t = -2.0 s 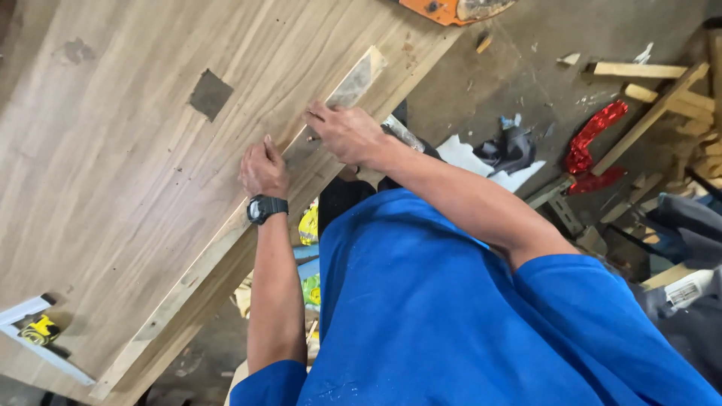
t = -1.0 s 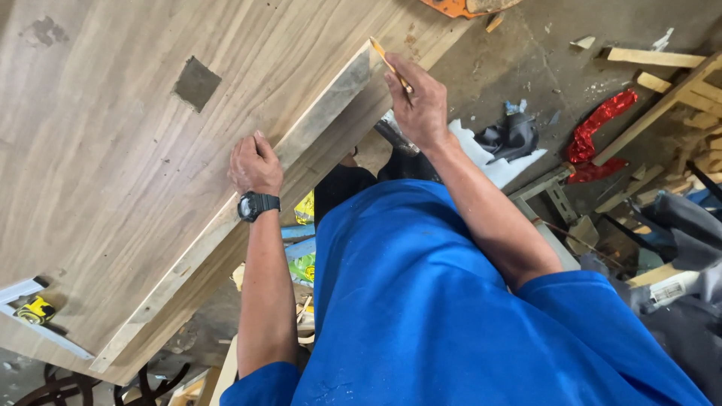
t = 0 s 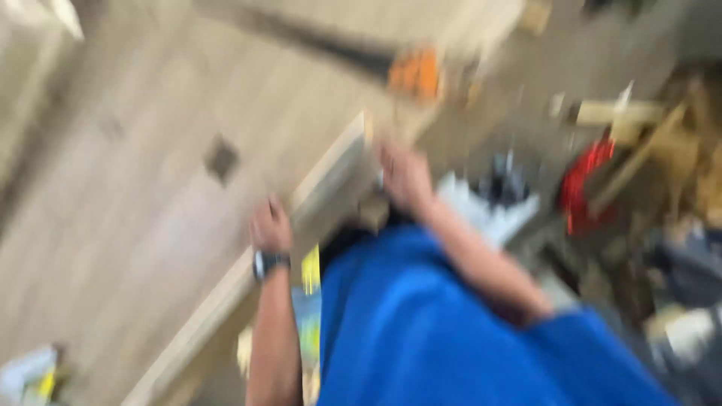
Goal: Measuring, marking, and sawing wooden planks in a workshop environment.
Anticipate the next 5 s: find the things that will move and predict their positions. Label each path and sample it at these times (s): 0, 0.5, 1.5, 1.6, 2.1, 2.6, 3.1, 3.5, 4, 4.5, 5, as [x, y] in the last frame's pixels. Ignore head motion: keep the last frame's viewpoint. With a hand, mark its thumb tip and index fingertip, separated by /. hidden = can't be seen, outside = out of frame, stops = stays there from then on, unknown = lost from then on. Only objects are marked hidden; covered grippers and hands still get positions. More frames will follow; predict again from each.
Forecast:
grey-stained wooden plank with angled ends: [243, 274] [297, 206] [259, 252] [257, 252] [244, 268] [250, 262] [228, 281] [211, 293] [183, 227] [162, 213] [162, 213]
orange pencil: [373, 138] [371, 140] [373, 137] [379, 171] [393, 124] [378, 126] [417, 177] [371, 222] [337, 275] [295, 257] [225, 256]
left hand: [273, 203]/[275, 209] [276, 195]/[280, 206] [277, 197]/[283, 202] [276, 196]/[281, 202] [277, 189]/[277, 197] [284, 188]/[289, 196] [281, 193]/[284, 200] [259, 267]/[236, 249] [193, 235]/[178, 219] [249, 265]/[241, 241] [225, 250]/[229, 238]
right hand: [384, 160]/[378, 146] [376, 161]/[374, 141] [378, 167]/[373, 144] [381, 186]/[374, 170] [398, 143]/[394, 127] [388, 159]/[379, 135] [424, 178]/[419, 169] [385, 219]/[382, 201] [359, 258]/[356, 245] [290, 260]/[293, 249] [284, 246]/[287, 241]

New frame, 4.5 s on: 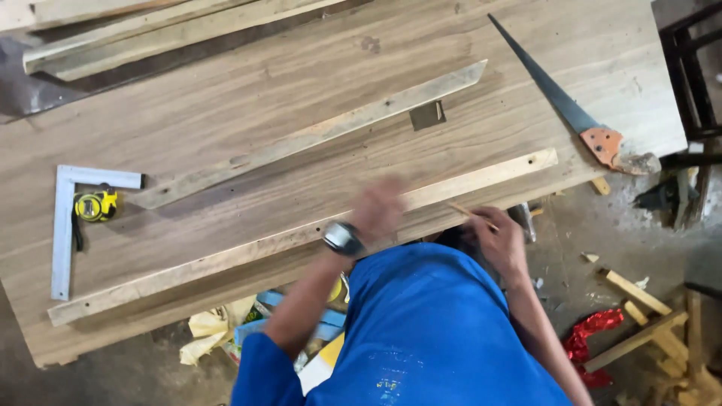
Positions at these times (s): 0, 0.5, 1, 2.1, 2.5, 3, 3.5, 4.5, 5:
grey-stained wooden plank with angled ends: [314, 134] [314, 134] [314, 134] [312, 138] [286, 91] [248, 47] [285, 40] stops
pale wooden plank with square ends: [307, 235] [307, 235] [307, 235] [307, 235] [307, 235] [307, 235] [307, 235] [468, 168] [573, 122]
orange pencil: [470, 215] [392, 187] [324, 162] [324, 162] [324, 162] [324, 162] [324, 162] [324, 162] hidden
hand saw with orange handle: [584, 124] [584, 124] [584, 124] [649, 135] [707, 208] [684, 267] [621, 324] [658, 314] [649, 300]
left hand: [397, 208]/[403, 185] [353, 193]/[361, 186] [403, 200]/[400, 182] [332, 144]/[325, 118] [297, 94]/[299, 73] [286, 38]/[294, 29] [439, 162]/[446, 142] [613, 140]/[614, 115] [634, 133]/[633, 110]
right hand: [470, 214]/[471, 209] [453, 205]/[447, 206] [542, 220]/[537, 217] [640, 210]/[661, 206] [641, 264]/[657, 271] [611, 319]/[619, 313] [588, 337]/[596, 342] [616, 340]/[615, 340] [606, 323]/[598, 323]

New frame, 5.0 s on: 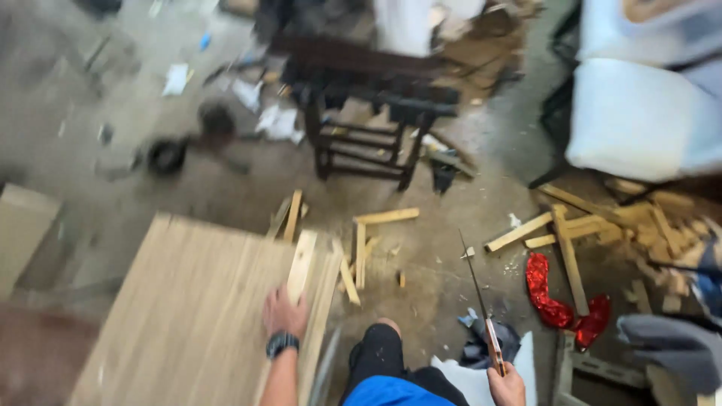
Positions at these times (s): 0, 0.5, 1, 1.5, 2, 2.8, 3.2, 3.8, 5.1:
pale wooden plank with square ends: [293, 293] [293, 292] [306, 288] [320, 291] [337, 276] [338, 275] [341, 280] [343, 284] [339, 287]
hand saw with orange handle: [486, 316] [501, 349] [472, 295] [392, 267] [312, 232] [307, 227] stops
left hand: [302, 297]/[286, 286] [305, 292]/[291, 282] [307, 292]/[293, 279] [311, 276]/[297, 266] [307, 239]/[309, 249] stops
right hand: [491, 372]/[493, 370] [490, 380]/[489, 388] [472, 352]/[474, 350] [399, 331]/[402, 327] [342, 277]/[348, 268] [336, 269]/[339, 258] [326, 267]/[330, 257] stops

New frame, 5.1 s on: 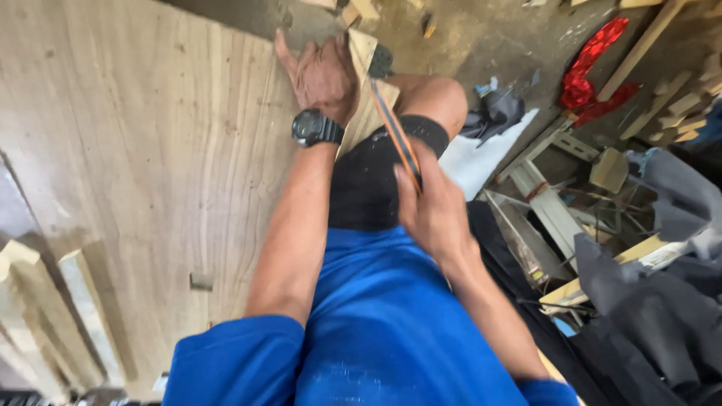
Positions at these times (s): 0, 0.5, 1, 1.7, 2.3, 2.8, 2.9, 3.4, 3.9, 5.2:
hand saw with orange handle: [372, 85] [371, 84] [343, 35] [367, 73] [348, 27] [338, 10] [381, 108] [396, 143] [398, 151] [347, 17]
left hand: [342, 36]/[344, 57] [338, 48]/[343, 51] [348, 53]/[344, 56] [340, 53]/[337, 64] [349, 62]/[341, 67] [342, 57]/[338, 67] [339, 57]/[336, 65] [348, 56]/[336, 68] stops
right hand: [406, 179]/[410, 146] [406, 178]/[408, 149] [380, 117]/[388, 92] [397, 167]/[403, 155] [376, 122]/[379, 88] [379, 120]/[387, 109] [404, 184]/[409, 158] [412, 216]/[418, 195] [414, 220]/[422, 194] [372, 114]/[380, 93]

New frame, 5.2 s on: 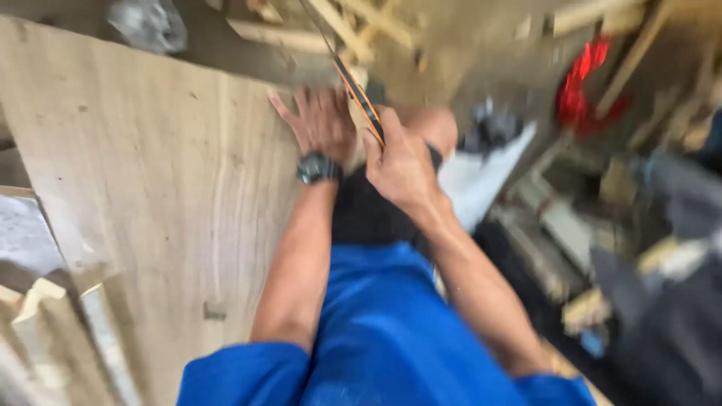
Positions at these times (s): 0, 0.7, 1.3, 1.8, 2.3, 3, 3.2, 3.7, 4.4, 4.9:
pale wooden plank with square ends: [357, 96] [349, 96] [354, 101] [347, 88] [352, 91] [341, 98] [344, 99] [344, 93] [343, 85] [350, 101]
hand saw with orange handle: [336, 59] [381, 151] [343, 77] [352, 93] [384, 150] [346, 107] [347, 97] [332, 75] [360, 109] [339, 85]
left hand: [341, 91]/[330, 105] [339, 94]/[331, 107] [341, 94]/[335, 106] [336, 92]/[329, 101] [331, 93]/[327, 102] [332, 103]/[336, 84] [335, 90]/[329, 100] [331, 92]/[327, 102] [334, 94]/[330, 103] [338, 98]/[330, 105]
right hand: [365, 141]/[371, 122] [403, 222]/[409, 199] [373, 154]/[379, 137] [387, 180]/[393, 169] [408, 228]/[417, 202] [381, 160]/[388, 160] [381, 171]/[385, 147] [373, 158]/[383, 147] [392, 206]/[404, 193] [369, 155]/[376, 136]

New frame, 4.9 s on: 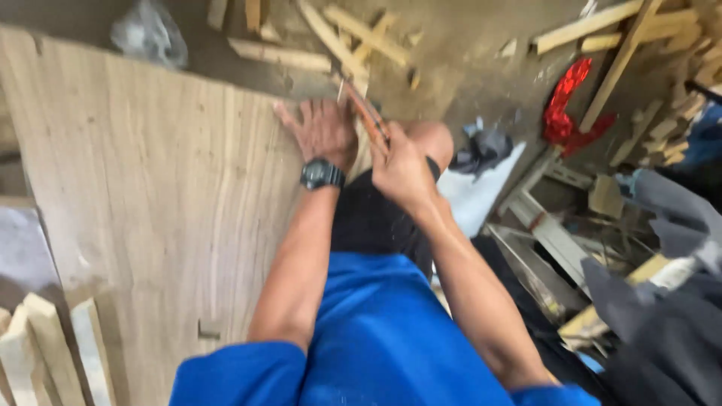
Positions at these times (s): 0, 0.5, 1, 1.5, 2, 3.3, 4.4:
pale wooden plank with square ends: [354, 97] [347, 80] [347, 85] stops
hand saw with orange handle: [344, 81] [340, 70] [356, 95] [342, 84] [348, 81] [396, 175] [347, 90]
right hand: [375, 149]/[381, 130] [370, 135]/[374, 125] [388, 174]/[401, 157] [374, 148]/[379, 129] [382, 164]/[391, 147] [420, 239]/[426, 218] [381, 163]/[387, 148]

